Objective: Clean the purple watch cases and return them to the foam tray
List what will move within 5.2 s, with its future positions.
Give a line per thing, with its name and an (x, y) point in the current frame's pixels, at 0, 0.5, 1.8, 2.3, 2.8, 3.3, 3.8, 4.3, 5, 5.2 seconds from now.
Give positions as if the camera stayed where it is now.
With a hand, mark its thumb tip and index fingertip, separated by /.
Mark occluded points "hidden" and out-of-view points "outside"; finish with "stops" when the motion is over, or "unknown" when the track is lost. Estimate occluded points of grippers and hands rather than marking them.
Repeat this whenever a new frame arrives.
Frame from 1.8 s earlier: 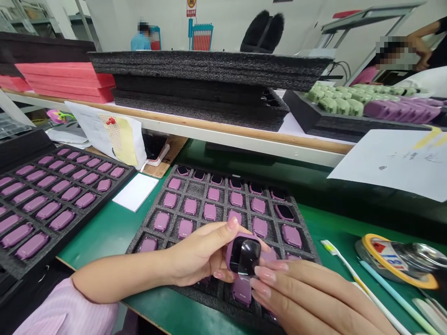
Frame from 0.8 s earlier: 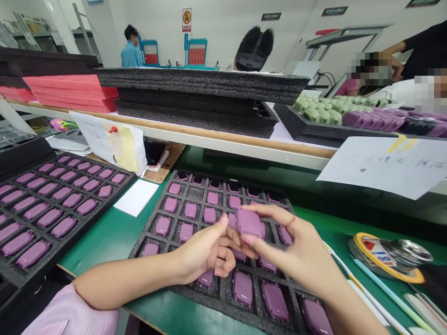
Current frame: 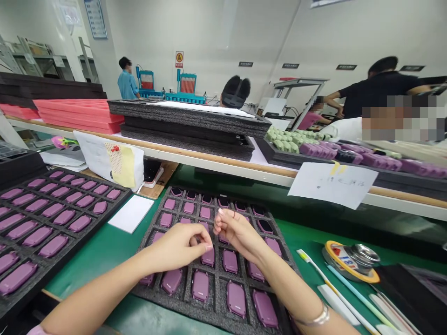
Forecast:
stack of purple watch cases: hidden hidden hidden hidden hidden (195, 194) (199, 215) (231, 244) (243, 251) (244, 253)
left hand: (214, 245)/(213, 247) (235, 232)/(242, 236) (182, 193)/(181, 187) (182, 189)/(181, 184) unknown
right hand: (214, 209)/(209, 216) (240, 227)/(227, 238) (258, 222)/(255, 217) (254, 223)/(253, 216) (255, 218)/(255, 212) (202, 198)/(203, 193) (204, 211)/(205, 197) (224, 253)/(221, 218) (229, 258)/(243, 207) (225, 264)/(242, 207)

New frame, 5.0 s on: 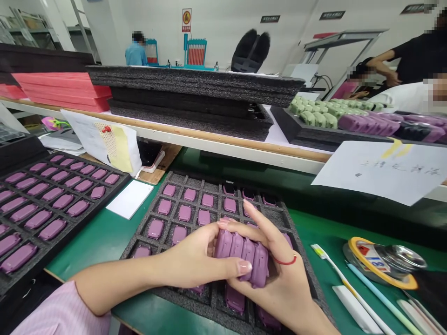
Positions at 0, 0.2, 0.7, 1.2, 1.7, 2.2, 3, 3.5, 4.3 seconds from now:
stack of purple watch cases: (242, 255) (243, 257) (242, 262) (243, 262) (239, 260) (236, 260) (244, 261) (239, 269) (235, 273)
left hand: (257, 260)/(248, 246) (252, 289)/(249, 246) (254, 263)/(248, 244) (263, 313)/(252, 250) (242, 249)/(245, 237) (244, 244)/(247, 232) (231, 223)/(246, 226) (273, 309)/(267, 263) (253, 294)/(263, 257)
right hand: (226, 258)/(247, 202) (220, 266)/(246, 200) (223, 261)/(248, 201) (218, 272)/(249, 201) (224, 255)/(249, 203) (222, 256)/(256, 201) (221, 262)/(247, 201) (219, 270)/(246, 209) (260, 295)/(230, 210)

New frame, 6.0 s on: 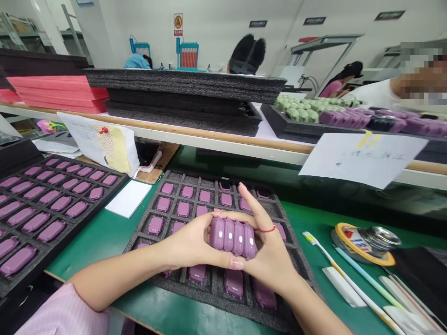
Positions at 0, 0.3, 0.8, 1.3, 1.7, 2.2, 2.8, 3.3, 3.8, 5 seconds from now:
stack of purple watch cases: (233, 237) (222, 244) (216, 250) (219, 257) (218, 256) (218, 255) (218, 256) (220, 257) (217, 254) (219, 257)
small folded white wipe: (344, 287) (344, 287) (347, 271) (391, 231) (229, 258) (221, 249) (219, 260) (221, 248) (218, 257) (221, 249)
left hand: (254, 271)/(249, 232) (243, 270)/(231, 234) (233, 269)/(224, 238) (233, 281)/(227, 248) (235, 284)/(227, 248) (235, 279)/(226, 249) stops
right hand: (215, 249)/(240, 185) (220, 273)/(238, 209) (339, 262)/(345, 259) (361, 216)/(364, 226) (233, 260)/(224, 262) (230, 255)/(218, 257) (228, 257)/(220, 258) (231, 246)/(226, 247) (224, 255)/(219, 257) (230, 250)/(221, 253)

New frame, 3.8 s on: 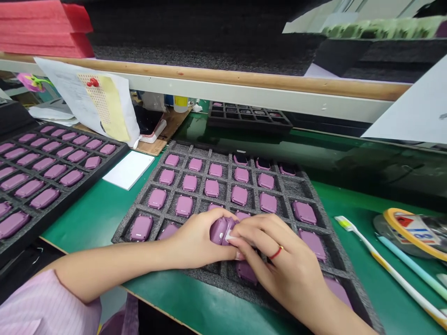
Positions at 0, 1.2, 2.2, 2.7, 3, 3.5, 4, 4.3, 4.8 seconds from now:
stack of purple watch cases: (226, 233) (228, 236) (226, 235) (227, 237) (225, 232) (225, 237) (231, 241) (229, 238) (227, 237)
small folded white wipe: (229, 236) (233, 227) (390, 282) stops
crumpled white cloth: outside outside outside (252, 239) (233, 226) (233, 235) (361, 225) outside outside
left hand: (247, 259)/(239, 225) (247, 262)/(239, 228) (241, 254)/(238, 226) (243, 265)/(239, 229) (246, 263)/(232, 227) (243, 261)/(234, 227) (246, 271)/(237, 229) (244, 263)/(236, 228) (244, 260)/(236, 227)
right hand: (237, 235)/(230, 236) (245, 229)/(233, 232) outside (263, 259)/(254, 259) (237, 230)/(229, 233) (238, 237)/(229, 241) (366, 220)/(360, 216) outside (340, 251)/(338, 251)

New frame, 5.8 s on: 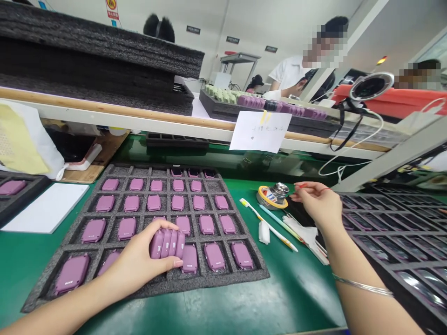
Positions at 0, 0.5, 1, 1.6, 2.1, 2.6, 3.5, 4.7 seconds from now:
orange stick: (307, 187) (298, 183) (200, 234) (211, 256) (213, 252) (212, 237) (248, 228) (248, 228)
white and yellow toothbrush: (268, 224) (268, 224) (268, 224) (268, 224) (268, 224) (268, 224) (264, 199) (204, 219)
left hand: (180, 259)/(175, 234) (183, 268)/(176, 236) (185, 266)/(177, 235) (182, 263)/(178, 237) (184, 264)/(178, 237) (184, 265)/(176, 235) (185, 269)/(177, 237) (188, 268)/(176, 236)
right hand: (292, 185)/(292, 182) (279, 175)/(279, 191) (177, 238)/(176, 244) (177, 250)/(176, 258) (175, 250)/(175, 261) (185, 237)/(185, 245) (252, 196)/(255, 200) (187, 213)/(195, 225)

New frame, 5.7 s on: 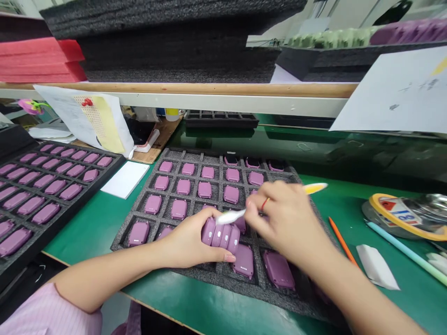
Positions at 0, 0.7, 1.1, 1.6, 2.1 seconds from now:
stack of purple watch cases: (221, 235) (216, 228) (216, 234) (218, 258) (218, 263)
white and yellow toothbrush: (271, 203) (372, 214) hidden hidden hidden
left hand: (238, 265)/(227, 226) (237, 258)/(223, 216) (238, 267)/(226, 215) (221, 272)/(228, 232) (222, 266)/(234, 242)
right hand: (251, 199)/(257, 215) (317, 191)/(338, 212) (317, 199)/(340, 207) (265, 203)/(226, 186) (230, 226)/(198, 208)

